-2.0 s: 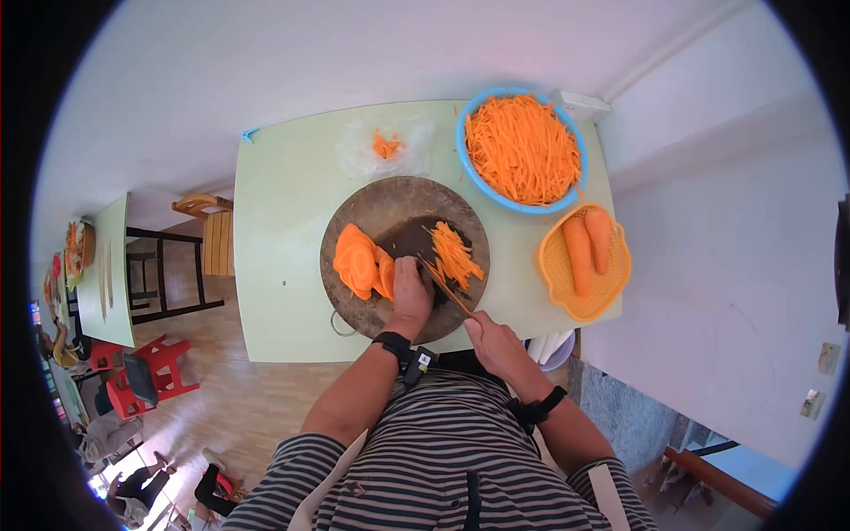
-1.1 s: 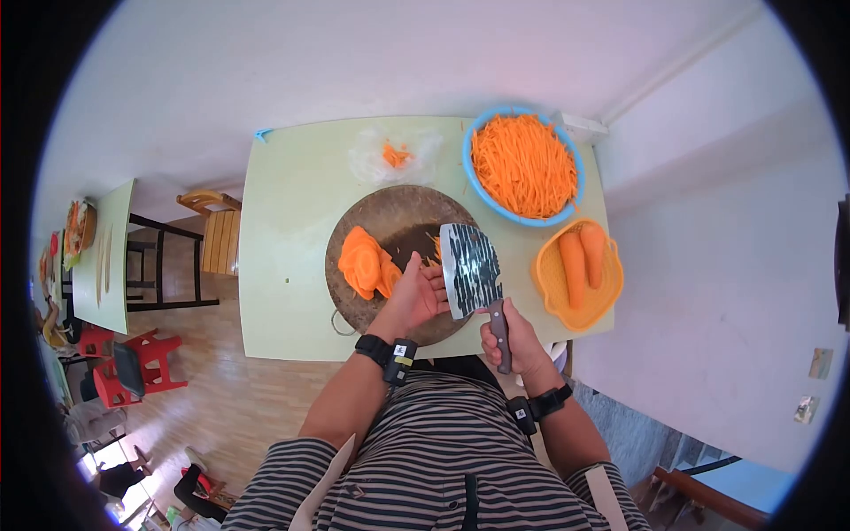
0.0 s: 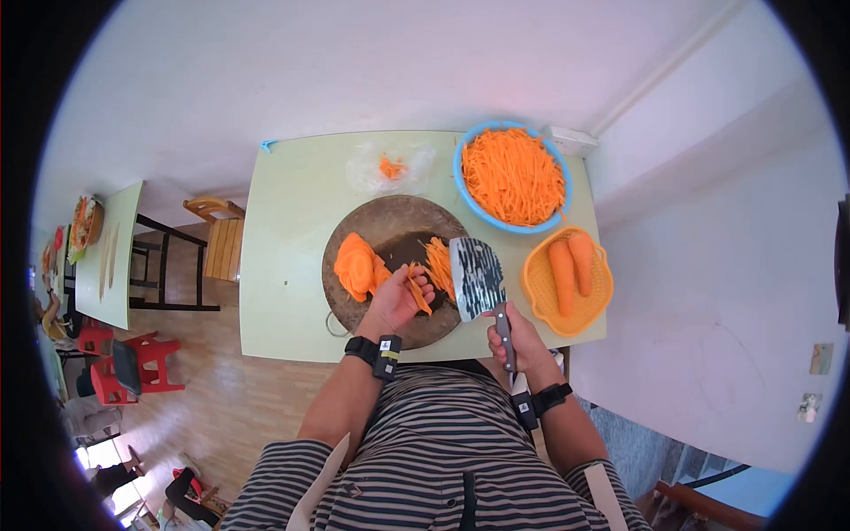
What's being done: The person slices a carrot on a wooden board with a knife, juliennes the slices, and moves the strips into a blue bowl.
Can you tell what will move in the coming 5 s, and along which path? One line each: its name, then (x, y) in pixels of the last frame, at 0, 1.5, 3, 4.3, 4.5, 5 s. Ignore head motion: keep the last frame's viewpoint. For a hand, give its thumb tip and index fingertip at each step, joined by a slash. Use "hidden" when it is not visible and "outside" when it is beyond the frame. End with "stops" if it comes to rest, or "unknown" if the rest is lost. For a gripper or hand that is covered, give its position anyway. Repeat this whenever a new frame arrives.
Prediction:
cleaver with patterned blade: (481, 283) (480, 267) (472, 266) (517, 237) (536, 213) (543, 172)
bunch of julienned carrot strips: (440, 267) (440, 267) (439, 267) (495, 205) (517, 181) (526, 145)
left hand: (403, 263)/(420, 270) (429, 292)/(412, 271) (461, 282)/(419, 248) (516, 229)/(500, 193) (535, 205)/(523, 170) (533, 152)/(529, 132)
right hand: (510, 301)/(484, 317) (484, 296)/(485, 294) (492, 288)/(491, 300) (521, 263)/(515, 280) (539, 239)/(533, 256) (547, 192)/(546, 204)

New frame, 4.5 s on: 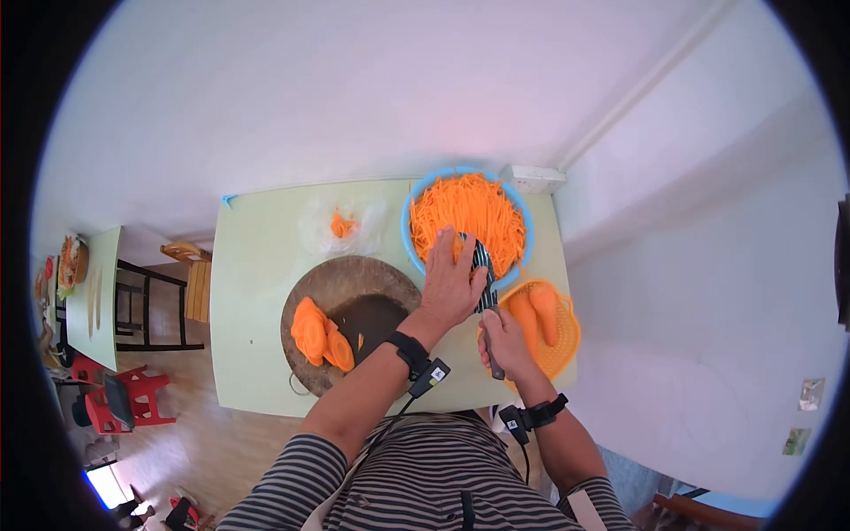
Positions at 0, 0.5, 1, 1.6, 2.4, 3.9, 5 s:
cleaver with patterned blade: (483, 281) (493, 232) (518, 237) (540, 289) (533, 320) (449, 372) (513, 387)
bunch of julienned carrot strips: (458, 252) (470, 210) hidden hidden hidden hidden hidden
left hand: (482, 272)/(468, 236) (483, 209)/(479, 186) (470, 202)/(463, 190) (469, 198)/(460, 181) (439, 190)/(439, 178) (366, 344)/(362, 329) (442, 254)/(437, 246)
right hand: (485, 311)/(481, 326) (495, 257)/(496, 269) (525, 275)/(525, 285) (544, 328)/(539, 334) (536, 360)/(531, 365) (471, 403)/(478, 399) (517, 429)/(520, 428)

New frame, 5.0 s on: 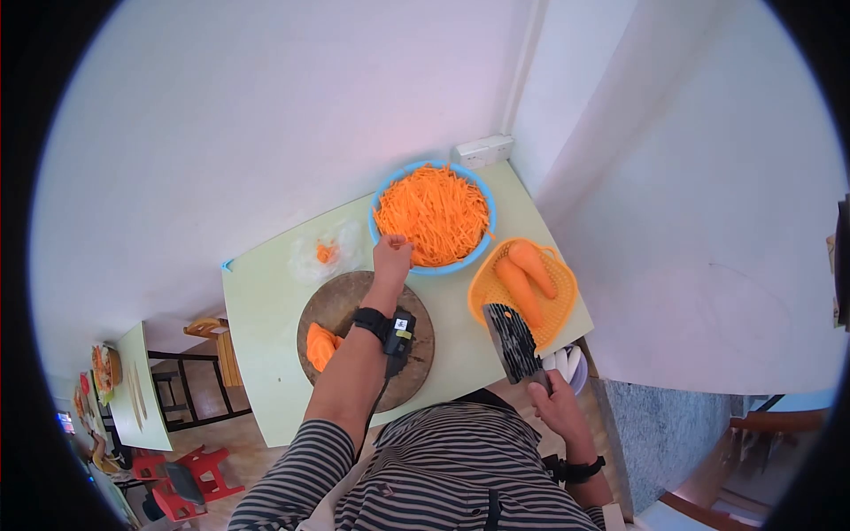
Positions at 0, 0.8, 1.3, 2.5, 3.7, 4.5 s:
cleaver with patterned blade: (514, 345) (461, 337) (418, 352) (425, 360) (434, 344) (412, 344)
small stack of carrot slices: (346, 357) (346, 357) (353, 358) (372, 353) (389, 336) (388, 337)
left hand: (410, 245)/(405, 240) (335, 304)/(334, 295) (357, 372)/(340, 370) (361, 366)/(364, 372) (381, 347)/(368, 335) (391, 353)/(383, 343)
right hand: (531, 386)/(536, 385) (488, 371)/(496, 365) (450, 373)/(458, 363) (456, 378)/(464, 370) (463, 370)/(470, 365) (431, 369)/(437, 360)

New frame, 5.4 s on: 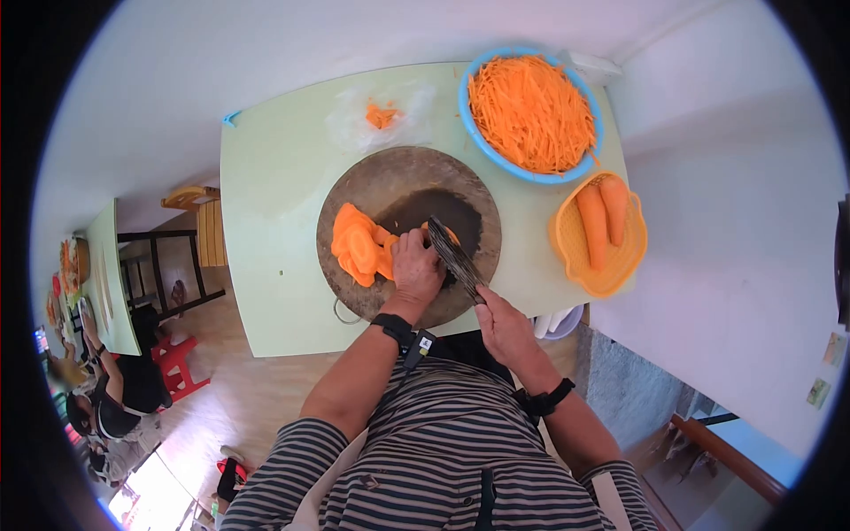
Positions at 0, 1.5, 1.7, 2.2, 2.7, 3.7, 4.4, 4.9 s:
cleaver with patterned blade: (456, 260) (454, 258) (446, 243) (453, 257) (455, 261) (458, 252) (442, 237) (457, 261)
right hand: (480, 308)/(481, 289) (476, 302)/(482, 282) (471, 286)/(474, 270) (477, 302)/(482, 282) (480, 305)/(485, 286) (483, 296)/(486, 278) (469, 275)/(472, 261) (482, 303)/(486, 286)

